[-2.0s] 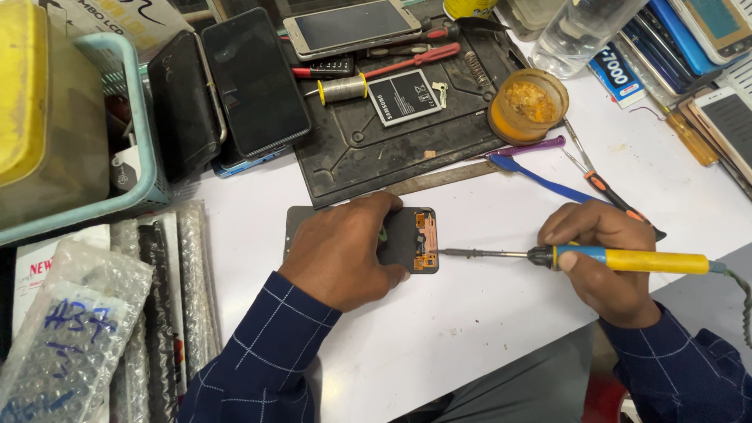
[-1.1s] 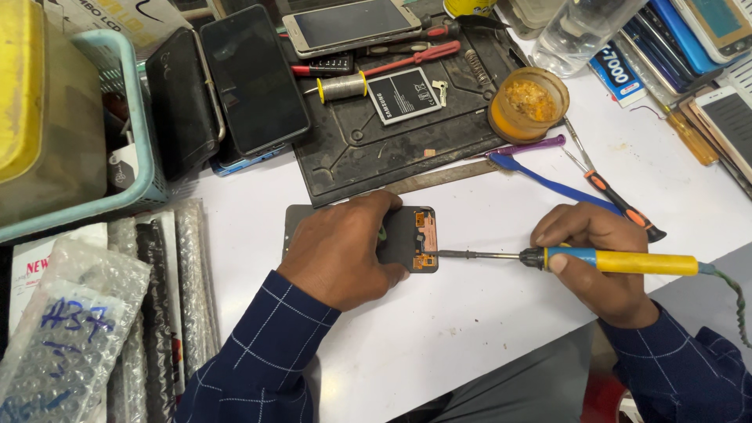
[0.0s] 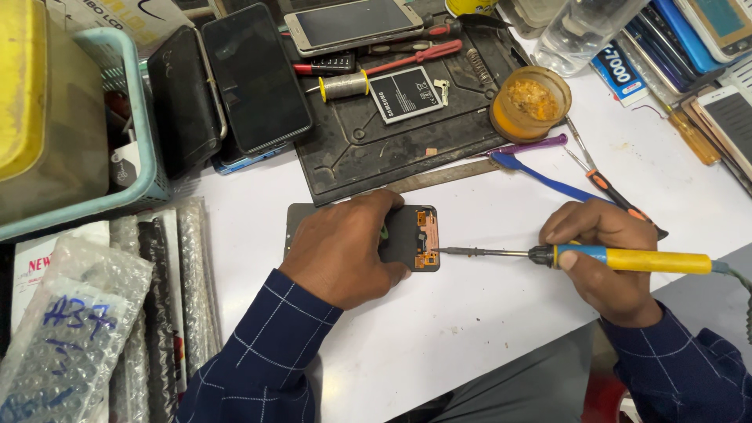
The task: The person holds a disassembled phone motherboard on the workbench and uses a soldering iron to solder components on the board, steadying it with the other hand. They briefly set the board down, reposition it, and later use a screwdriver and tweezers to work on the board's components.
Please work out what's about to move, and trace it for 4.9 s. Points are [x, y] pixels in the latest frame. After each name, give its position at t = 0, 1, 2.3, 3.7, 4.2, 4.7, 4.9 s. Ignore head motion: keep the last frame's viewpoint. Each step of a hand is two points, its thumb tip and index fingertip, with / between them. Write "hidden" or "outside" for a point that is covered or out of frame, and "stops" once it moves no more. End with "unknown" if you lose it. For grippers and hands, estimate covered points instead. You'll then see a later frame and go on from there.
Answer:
yellow and blue soldering iron: [591, 257] [590, 250] [587, 245] [604, 211] outside outside outside
small green wire spool: [384, 233] [385, 232] [386, 235] [341, 163] [386, 179] [637, 202] [746, 221]
left hand: [401, 274]/[397, 208] [401, 275]/[397, 206] [401, 278]/[399, 211] [349, 169]/[364, 151] [406, 195]/[396, 163] [657, 232]/[654, 188] outside
right hand: [571, 259]/[562, 243] [568, 248]/[563, 231] [567, 241]/[563, 226] [574, 207]/[578, 186] outside/[726, 202] outside outside

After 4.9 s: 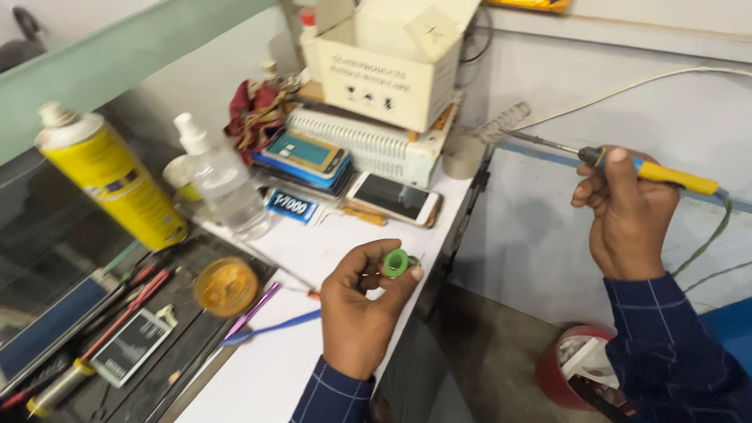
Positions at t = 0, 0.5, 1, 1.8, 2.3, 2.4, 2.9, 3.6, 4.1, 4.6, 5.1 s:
yellow and blue soldering iron: [629, 165] [618, 97] [581, 101] [538, 116] hidden hidden hidden hidden hidden hidden hidden
small green wire spool: [397, 263] [425, 251] [399, 268] [241, 394] outside outside outside outside outside outside outside
orange and black screwdriver: [315, 295] [315, 295] [315, 295] [315, 295] [334, 283] [333, 282] [301, 309] [227, 340] [240, 352] stops
left hand: [417, 274]/[401, 249] [444, 261]/[429, 235] [420, 278]/[403, 253] [264, 400]/[246, 368] outside/[163, 409] outside/[153, 416] outside outside outside outside outside
right hand: [617, 154]/[601, 156] [599, 88]/[593, 106] [560, 98]/[555, 114] [376, 249]/[372, 244] [341, 281]/[343, 270] [345, 278]/[348, 268] [322, 300]/[324, 281] [241, 330]/[243, 346] [255, 375]/[262, 369] [252, 382]/[253, 374] [248, 382]/[255, 375]

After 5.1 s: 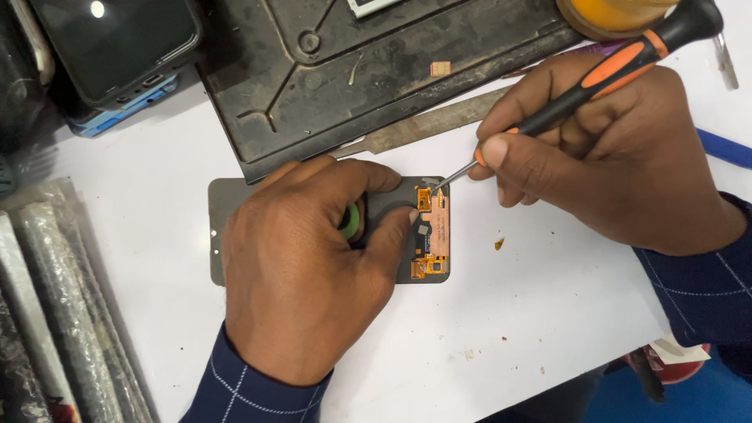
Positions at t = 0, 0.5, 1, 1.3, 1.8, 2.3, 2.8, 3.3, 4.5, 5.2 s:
small green wire spool: [351, 221] [351, 222] [352, 222] [355, 227] [354, 224] [362, 208] [369, 191] [355, 179] [352, 171] [360, 161]
orange and black screwdriver: [570, 102] [576, 99] [570, 104] [567, 104] [568, 97] [562, 85] [558, 77] [629, 13] [443, 139] [443, 139]
left hand: [404, 221]/[385, 189] [402, 224]/[385, 189] [404, 221]/[388, 191] [405, 222]/[399, 194] [402, 222]/[396, 198] [425, 187]/[388, 196] [413, 185]/[385, 187] [390, 188]/[378, 168] [383, 181]/[371, 152] [386, 170]/[374, 139]
right hand: [492, 145]/[496, 140] [499, 136]/[503, 137] [491, 147]/[495, 142] [489, 148]/[493, 143] [495, 135]/[497, 130] [483, 129]/[482, 116] [475, 125]/[477, 118] [520, 75]/[514, 73] outside outside

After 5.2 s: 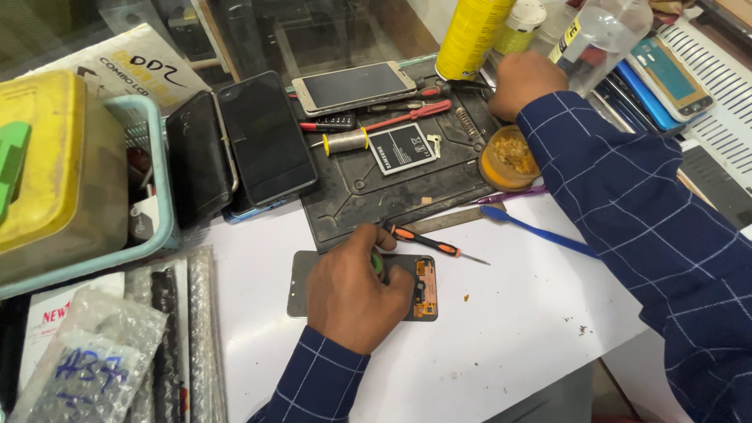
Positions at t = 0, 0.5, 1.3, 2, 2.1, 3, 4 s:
left hand: [394, 269]/[387, 250] [397, 271]/[391, 246] [408, 266]/[397, 253] [410, 267]/[397, 262] stops
right hand: [499, 105]/[512, 87] [556, 69]/[568, 67] [461, 289]/[454, 274] [457, 282]/[454, 290] [458, 284]/[454, 292] [452, 286]/[449, 294] [453, 297]/[454, 302]

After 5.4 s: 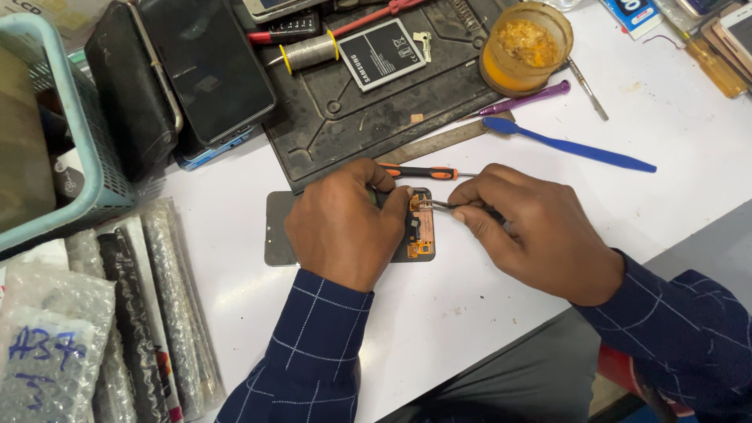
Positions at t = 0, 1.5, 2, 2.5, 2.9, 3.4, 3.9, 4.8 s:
yellow and blue soldering iron: hidden hidden hidden outside outside outside outside [715, 199]
small green wire spool: [372, 196] [374, 195] [388, 210] [532, 203] outside [709, 200] [730, 226] hidden
metal tweezers: [458, 208] hidden [494, 197] [511, 199] [525, 201] stops
left hand: [403, 190]/[387, 191] [399, 191]/[391, 171] [408, 203]/[409, 190] [558, 216]/[563, 167] outside [729, 217]/[723, 185] [745, 241]/[744, 212] [384, 246]/[377, 188]
right hand: [462, 216]/[462, 209] [458, 207]/[436, 189] [495, 205]/[477, 170] [719, 194]/[736, 162] outside outside outside [682, 177]/[644, 168]

